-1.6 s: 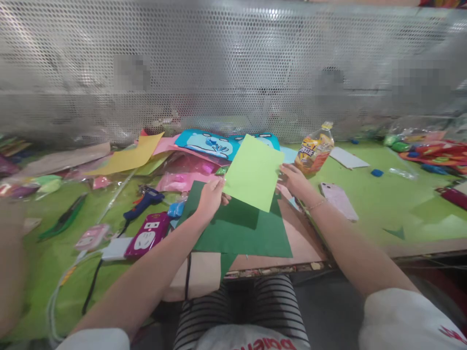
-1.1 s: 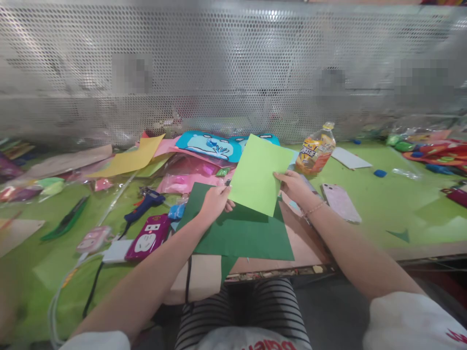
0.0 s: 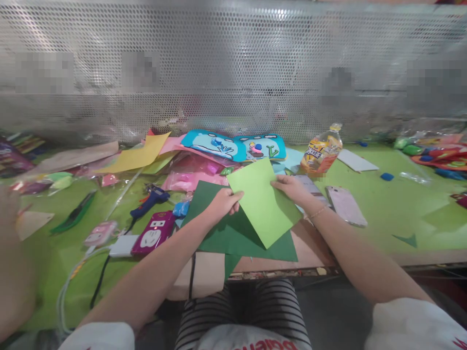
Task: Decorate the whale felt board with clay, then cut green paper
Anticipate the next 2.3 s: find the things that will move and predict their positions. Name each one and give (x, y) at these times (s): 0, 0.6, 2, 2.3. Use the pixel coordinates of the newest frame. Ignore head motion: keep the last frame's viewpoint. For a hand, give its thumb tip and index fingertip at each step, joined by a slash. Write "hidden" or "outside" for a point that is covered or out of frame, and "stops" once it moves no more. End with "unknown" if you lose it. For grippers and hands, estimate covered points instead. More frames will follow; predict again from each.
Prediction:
light green paper sheet: (264, 201) (235, 162) (245, 169) (235, 168)
left hand: (245, 191)/(238, 206) (238, 181)/(241, 191) unknown
right hand: (270, 184)/(271, 184) (252, 206)/(247, 209) (259, 195)/(262, 200) (270, 184)/(272, 190)

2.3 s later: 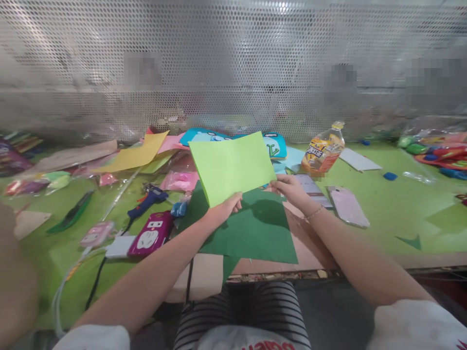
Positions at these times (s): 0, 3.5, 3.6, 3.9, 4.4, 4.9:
light green paper sheet: (233, 167) (266, 168) (262, 165) (251, 164) (242, 161) (243, 156)
right hand: (270, 184)/(272, 190) (260, 195)/(264, 204) (260, 191)/(266, 201) (264, 186)/(274, 195) (268, 180)/(274, 192) (273, 174)/(278, 186)

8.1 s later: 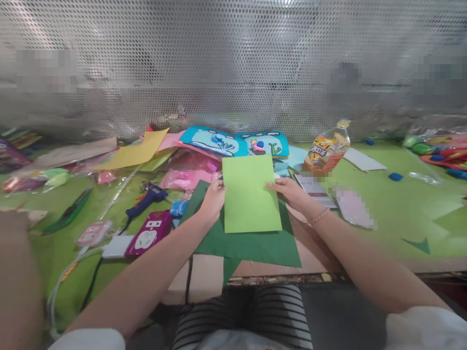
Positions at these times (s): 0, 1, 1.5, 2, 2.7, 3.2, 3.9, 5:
light green paper sheet: (250, 193) (250, 211) (245, 198) (247, 203) (248, 210) (250, 204) (251, 203) (261, 238)
right hand: (265, 187)/(266, 189) (257, 195)/(256, 198) (270, 189)/(269, 187) unknown

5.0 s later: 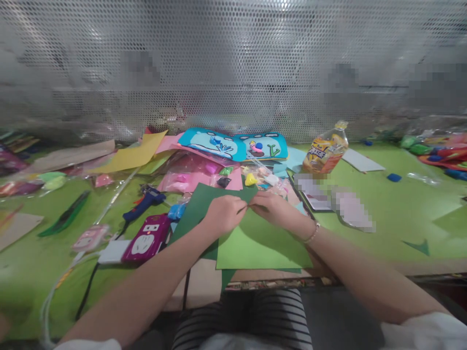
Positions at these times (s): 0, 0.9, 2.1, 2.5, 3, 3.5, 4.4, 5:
light green paper sheet: (260, 241) (254, 223) (258, 219) (259, 225) (259, 236) (263, 204) (258, 239) (256, 223)
left hand: (244, 207)/(243, 212) (234, 198)/(237, 202) (238, 197)/(240, 200) (240, 200)/(243, 202) (239, 205)/(242, 207) (234, 200)/(237, 203) (244, 207)/(243, 211) (237, 201)/(238, 205)
right hand: (252, 206)/(248, 210) (271, 189)/(267, 191) (282, 182)/(278, 186) (265, 191)/(261, 188) (253, 202)/(250, 206) (273, 184)/(268, 185) (252, 206)/(250, 209) (270, 189)/(268, 192)

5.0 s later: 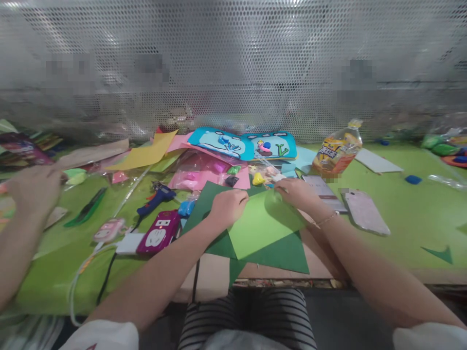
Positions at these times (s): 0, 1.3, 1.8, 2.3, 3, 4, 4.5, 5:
green box cutter: (87, 208) (87, 208) (87, 208) (87, 208) (87, 208) hidden hidden (126, 160)
left hand: (245, 200)/(246, 204) (241, 197)/(237, 200) (233, 193)/(235, 198) (234, 185)/(236, 186) (241, 213)/(239, 207) (117, 176)/(104, 170) (119, 190)/(110, 200) (130, 175)/(125, 159)
right hand: (278, 188)/(276, 192) (272, 197)/(272, 200) (272, 195)/(275, 201) (268, 206)/(277, 209) (270, 202)/(266, 197) (268, 206)/(266, 206) (268, 206)/(265, 204) (267, 204)/(262, 199)

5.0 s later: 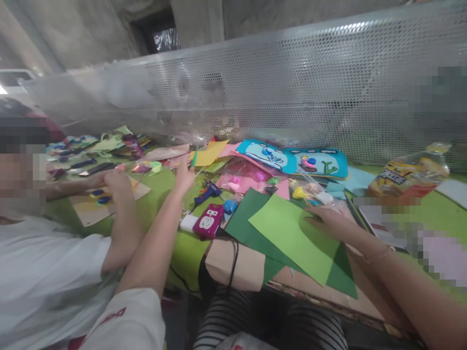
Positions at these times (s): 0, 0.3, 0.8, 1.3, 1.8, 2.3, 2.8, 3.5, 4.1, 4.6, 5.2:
light green paper sheet: (295, 234) (295, 234) (295, 234) (300, 235) (291, 221) (295, 225) (297, 227) (306, 203) (305, 199) (301, 203) (289, 202)
green box cutter: (194, 158) (290, 178) (310, 196) (337, 185) (343, 188) (338, 189) (343, 187) (349, 184) (361, 185) (343, 181) (340, 180)
left hand: (194, 169)/(193, 157) (277, 185)/(284, 170) (299, 208)/(303, 197) (298, 235)/(288, 210) (299, 256)/(304, 228) (301, 256)/(307, 235) (305, 262)/(314, 242) (298, 209)/(283, 208) (272, 184)/(277, 182) (268, 195)/(262, 173) (304, 224)/(292, 204)
right hand: (307, 218)/(301, 213) (305, 214)/(297, 204) (302, 211)/(296, 210) (327, 191)/(329, 195) (332, 192)/(337, 198) (325, 194)/(332, 199) unknown

